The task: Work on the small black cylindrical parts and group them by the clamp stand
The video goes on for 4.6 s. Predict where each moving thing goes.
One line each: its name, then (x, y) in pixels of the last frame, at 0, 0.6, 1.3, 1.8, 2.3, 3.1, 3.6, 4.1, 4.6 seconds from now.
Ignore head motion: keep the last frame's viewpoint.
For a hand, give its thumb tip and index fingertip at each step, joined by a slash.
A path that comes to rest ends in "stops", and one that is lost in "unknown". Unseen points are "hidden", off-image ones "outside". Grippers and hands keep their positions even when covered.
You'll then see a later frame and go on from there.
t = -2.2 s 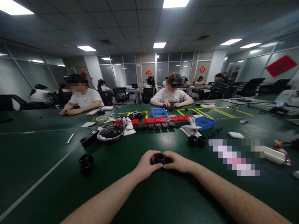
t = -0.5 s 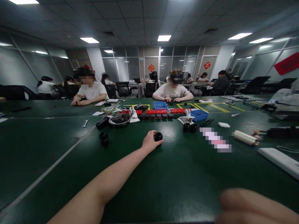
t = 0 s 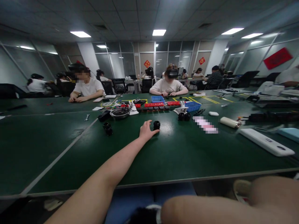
black threaded cylindrical part: (156, 124) (156, 124) (156, 122) (160, 118) (161, 118) (161, 123) stops
black cylindrical ring part: (156, 128) (156, 128) (154, 127) (154, 126) (151, 124) (151, 124) (153, 128) (160, 133) (170, 136)
left hand: (158, 131)/(151, 121) (158, 132)/(152, 122) (158, 129)/(156, 124) (158, 128)/(155, 125) (154, 126)/(151, 124) (154, 127)/(151, 122) (157, 132)/(152, 128) (160, 141)/(157, 133) (155, 130)/(148, 132)

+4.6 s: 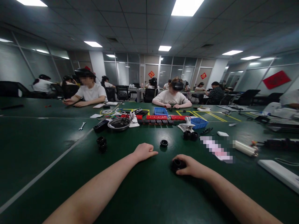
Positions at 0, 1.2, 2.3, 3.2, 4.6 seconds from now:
black threaded cylindrical part: (164, 144) (164, 144) (163, 144) (164, 144) (199, 137)
black cylindrical ring part: (178, 166) (193, 143) (190, 140) stops
right hand: (179, 173)/(174, 162) (189, 145)/(194, 145) (162, 144)/(164, 149) (161, 145)/(165, 139) (195, 136)/(198, 133)

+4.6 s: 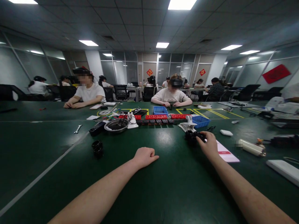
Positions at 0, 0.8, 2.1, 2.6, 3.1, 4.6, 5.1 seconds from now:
black threaded cylindrical part: (202, 137) (197, 138) (194, 137) stops
black cylindrical fitting: (97, 146) (97, 146) (97, 146) (97, 146) (98, 145) (111, 137) (163, 151)
right hand: (198, 136)/(201, 133) (193, 140)/(196, 134) (176, 146)/(179, 155) (177, 148)/(178, 156) (176, 148)/(178, 156) (174, 150)/(176, 156) (177, 149)/(177, 155)

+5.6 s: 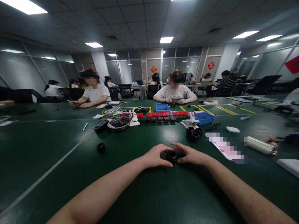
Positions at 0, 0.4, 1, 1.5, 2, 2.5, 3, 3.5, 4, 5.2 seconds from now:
black cylindrical fitting: (171, 156) (170, 154) (161, 144) stops
left hand: (173, 166)/(174, 150) (171, 160)/(172, 150) (161, 148)/(162, 141) (161, 145)/(160, 140) (161, 147)/(161, 141) (161, 145)/(158, 141) (162, 149)/(161, 142) (162, 149)/(160, 142) stops
right hand: (181, 161)/(171, 145) (173, 164)/(170, 156) (161, 151)/(159, 145) (158, 148)/(160, 140) (162, 152)/(159, 146) (158, 149)/(163, 145) (165, 152)/(159, 145) (161, 153)/(162, 147) (160, 154)/(157, 143) (158, 151)/(161, 143)

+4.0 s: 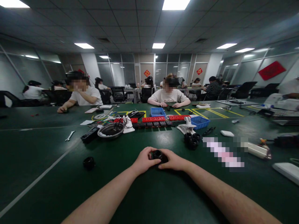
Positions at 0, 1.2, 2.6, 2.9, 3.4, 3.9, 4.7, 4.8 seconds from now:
right hand: (159, 168)/(155, 153) (157, 163)/(159, 154) (159, 165)/(156, 150) (163, 164)/(156, 156) (161, 165)/(159, 158) (158, 165)/(157, 153) (163, 165)/(158, 158) (162, 166)/(159, 158)

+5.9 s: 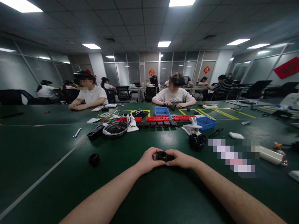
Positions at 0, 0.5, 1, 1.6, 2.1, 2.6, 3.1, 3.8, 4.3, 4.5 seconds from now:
right hand: (167, 165)/(162, 160) (162, 165)/(165, 158) (165, 168)/(161, 158) (164, 167)/(165, 160) (160, 165)/(163, 153) (166, 165)/(160, 159) (162, 163)/(166, 157) (167, 166)/(161, 158) (166, 166)/(163, 160) (165, 166)/(165, 160)

